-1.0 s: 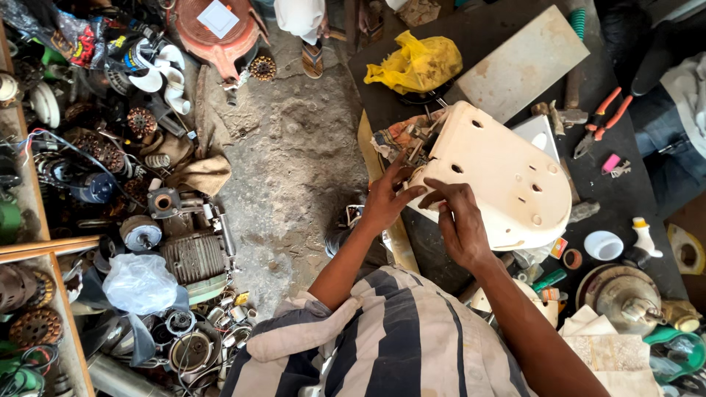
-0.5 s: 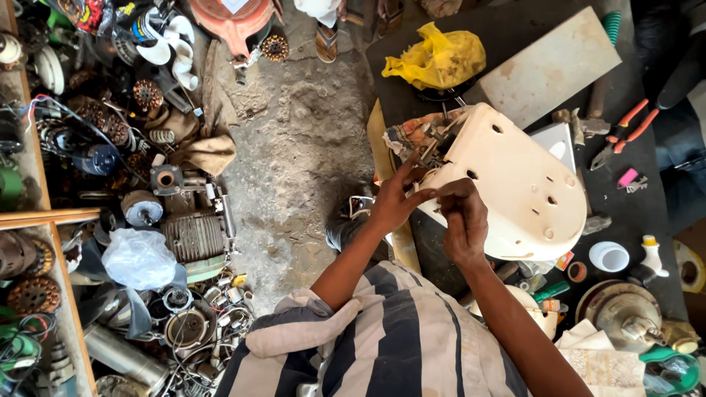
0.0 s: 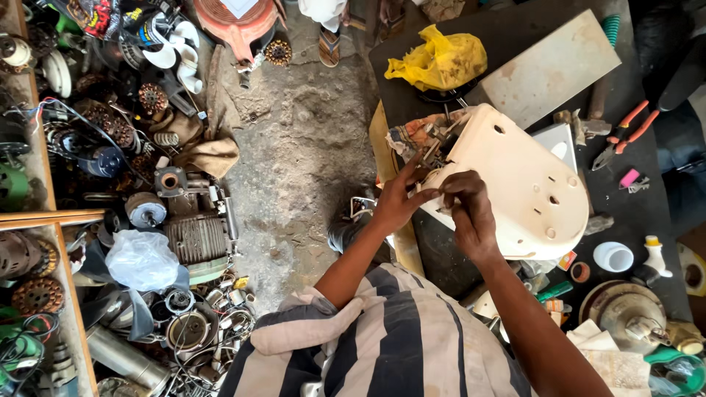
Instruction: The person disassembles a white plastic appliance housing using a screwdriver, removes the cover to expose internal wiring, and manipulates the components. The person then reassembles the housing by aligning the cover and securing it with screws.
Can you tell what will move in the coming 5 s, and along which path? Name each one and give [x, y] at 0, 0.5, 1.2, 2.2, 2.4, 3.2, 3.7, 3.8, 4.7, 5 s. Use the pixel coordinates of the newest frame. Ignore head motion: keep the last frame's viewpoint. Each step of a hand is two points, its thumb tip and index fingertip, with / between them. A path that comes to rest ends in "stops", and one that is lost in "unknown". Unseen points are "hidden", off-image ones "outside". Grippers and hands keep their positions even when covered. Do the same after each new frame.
white plastic appliance housing: [513, 185] [517, 189] [520, 187] [503, 188] [511, 190] [511, 184] [529, 193] [523, 191] [528, 182] [528, 182]
left hand: [438, 194]/[419, 149] [439, 196]/[419, 150] [434, 199]/[419, 153] [416, 194]/[407, 154] [414, 193]/[411, 156] [421, 180]/[420, 150] [430, 188]/[430, 155] [426, 187]/[424, 153] [356, 219]/[353, 209] [329, 255]/[319, 249]
right hand: [460, 209]/[451, 192] [459, 219]/[449, 190] [454, 212]/[440, 195] [436, 222]/[433, 197] [434, 224]/[432, 197] [601, 346]/[614, 341] [533, 363]/[534, 354] [516, 354]/[514, 342] [528, 340]/[532, 324] [526, 313]/[527, 299]

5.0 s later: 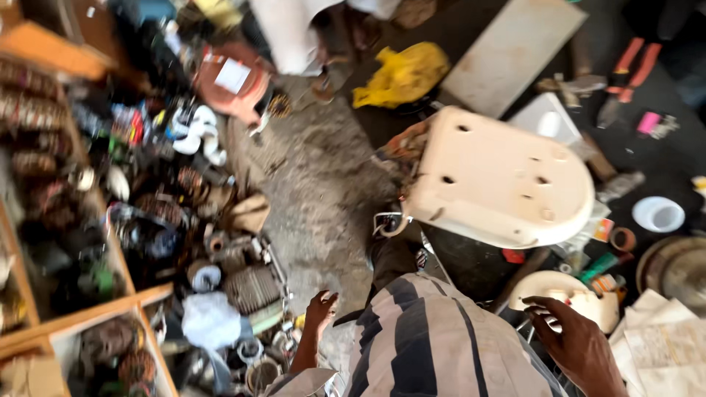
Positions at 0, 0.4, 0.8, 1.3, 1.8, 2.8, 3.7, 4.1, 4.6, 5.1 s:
grey metal box with hinged lid: [514, 55] [514, 55] [514, 55] [514, 55] [514, 55] [514, 55] [514, 55] [515, 71] [540, 53] [544, 44]
left hand: [342, 289]/[334, 285] [315, 299]/[309, 293] [287, 300]/[283, 295] [214, 281]/[223, 270] [204, 235]/[209, 231] [290, 116]/[292, 116] [359, 78]/[362, 74] [441, 72]/[456, 51] [504, 45]/[505, 38] [492, 35]/[498, 59]
right hand: [529, 315]/[530, 300] [463, 299]/[459, 282] [401, 279]/[398, 266] [323, 242]/[325, 230] [333, 193]/[334, 184] [484, 133]/[496, 129] [517, 94]/[556, 109] [504, 103]/[545, 112] [515, 100]/[558, 99] [469, 49]/[508, 25]

